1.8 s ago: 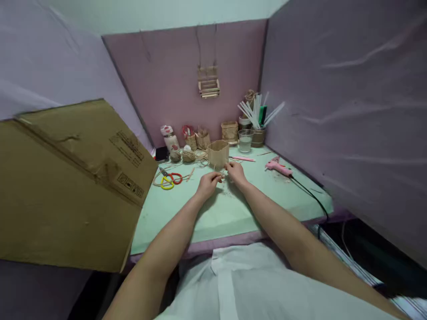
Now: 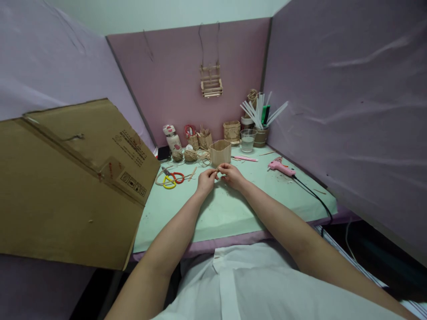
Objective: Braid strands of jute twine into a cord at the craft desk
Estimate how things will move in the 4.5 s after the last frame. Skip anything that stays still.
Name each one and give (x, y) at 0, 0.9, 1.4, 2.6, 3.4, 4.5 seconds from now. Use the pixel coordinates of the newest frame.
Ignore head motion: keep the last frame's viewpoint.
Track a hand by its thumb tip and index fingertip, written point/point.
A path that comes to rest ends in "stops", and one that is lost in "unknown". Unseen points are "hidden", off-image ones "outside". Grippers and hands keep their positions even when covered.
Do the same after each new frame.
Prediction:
left hand: (216, 172)/(219, 172) (218, 172)/(220, 174) (216, 171)/(215, 172) (217, 171)/(215, 171) (216, 170)/(215, 172) (224, 176)/(225, 180)
right hand: (217, 168)/(219, 169) (218, 168)/(221, 166) (217, 168)/(219, 165) (218, 169)/(217, 170) (216, 171)/(216, 171) (225, 163)/(226, 166)

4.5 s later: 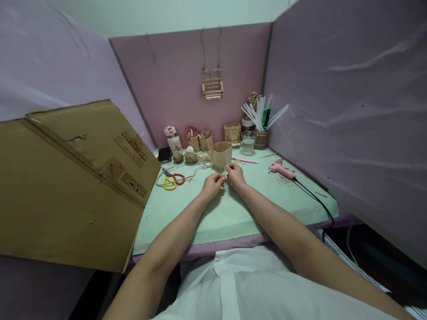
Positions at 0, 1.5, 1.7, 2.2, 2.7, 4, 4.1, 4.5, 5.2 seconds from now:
left hand: (225, 178)/(226, 182) (220, 176)/(222, 180) (223, 176)/(223, 179) (223, 175)/(224, 177) (225, 179)/(227, 181) (216, 174)/(220, 175) (216, 174)/(220, 175) (220, 174)/(222, 176) (217, 175)/(219, 180)
right hand: (226, 165)/(227, 168) (218, 170)/(219, 171) (218, 170)/(220, 171) (220, 167)/(222, 170) (229, 163)/(229, 168) (218, 171)/(219, 172) (218, 171)/(219, 171) (219, 168)/(221, 170) (218, 172)/(218, 172)

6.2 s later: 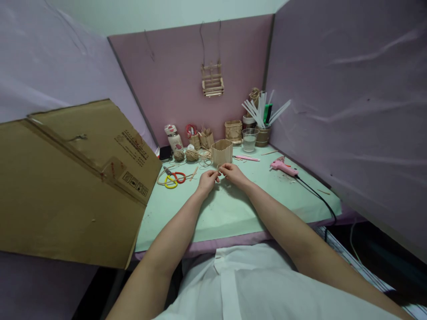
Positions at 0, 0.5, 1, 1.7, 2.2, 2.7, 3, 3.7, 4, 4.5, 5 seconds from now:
right hand: (219, 168)/(220, 171) (219, 168)/(219, 171) (218, 168)/(219, 171) (217, 170)/(218, 172) (216, 171)/(217, 175) (218, 170)/(219, 170) (218, 169)/(218, 170) (217, 170)/(218, 172) (218, 168)/(219, 170) (219, 168)/(219, 171) (226, 162)/(227, 165)

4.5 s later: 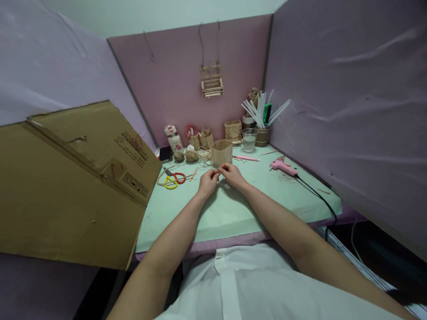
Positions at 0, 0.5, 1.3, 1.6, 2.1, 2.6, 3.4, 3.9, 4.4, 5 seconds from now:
right hand: (219, 168)/(219, 171) (226, 162)/(226, 165) (219, 165)/(218, 169) (221, 164)/(222, 167) (222, 165)/(222, 165) (217, 170)/(217, 171) (220, 166)/(221, 169) (219, 167)/(220, 170) stops

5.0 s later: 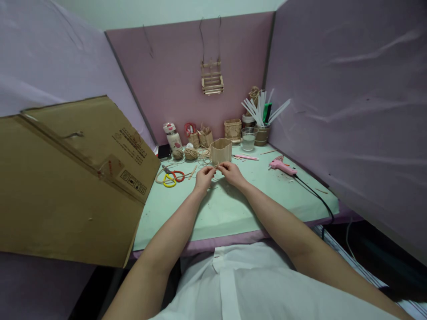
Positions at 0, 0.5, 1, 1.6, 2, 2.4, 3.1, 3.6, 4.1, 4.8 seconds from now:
jute twine strands: (216, 168) (216, 169) (216, 169) (216, 168) (214, 173) (216, 170) (227, 172) (224, 169) (219, 169) (227, 173)
left hand: (216, 168)/(216, 170) (217, 170)/(215, 170) (217, 169)/(215, 169) (217, 169)/(215, 169) (216, 169)/(215, 172) (217, 169)/(214, 170) (224, 176)/(225, 179) (224, 173)/(225, 174) (220, 168)/(221, 172) (228, 175)/(229, 179)
right hand: (218, 166)/(217, 170) (217, 167)/(217, 170) (217, 168)/(218, 169) (217, 167)/(217, 169) (216, 168)/(216, 171) (216, 168)/(217, 170) (228, 163)/(229, 165) (226, 162)/(227, 164) (219, 170)/(217, 170) (229, 165)/(226, 167)

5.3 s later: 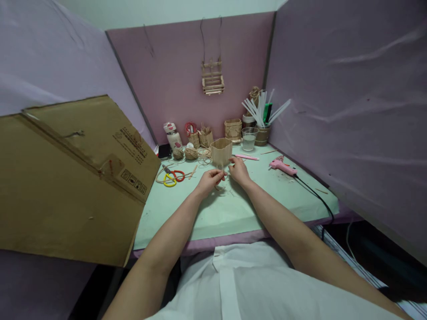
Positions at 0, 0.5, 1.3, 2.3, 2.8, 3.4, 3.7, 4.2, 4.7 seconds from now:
jute twine strands: (226, 171) (216, 169) stops
left hand: (225, 173)/(226, 175) (216, 171)/(218, 173) (220, 170)/(222, 174) (220, 169)/(218, 172) stops
right hand: (231, 165)/(227, 160) (219, 168)/(215, 169) (219, 166)/(220, 169) (218, 168)/(218, 170) stops

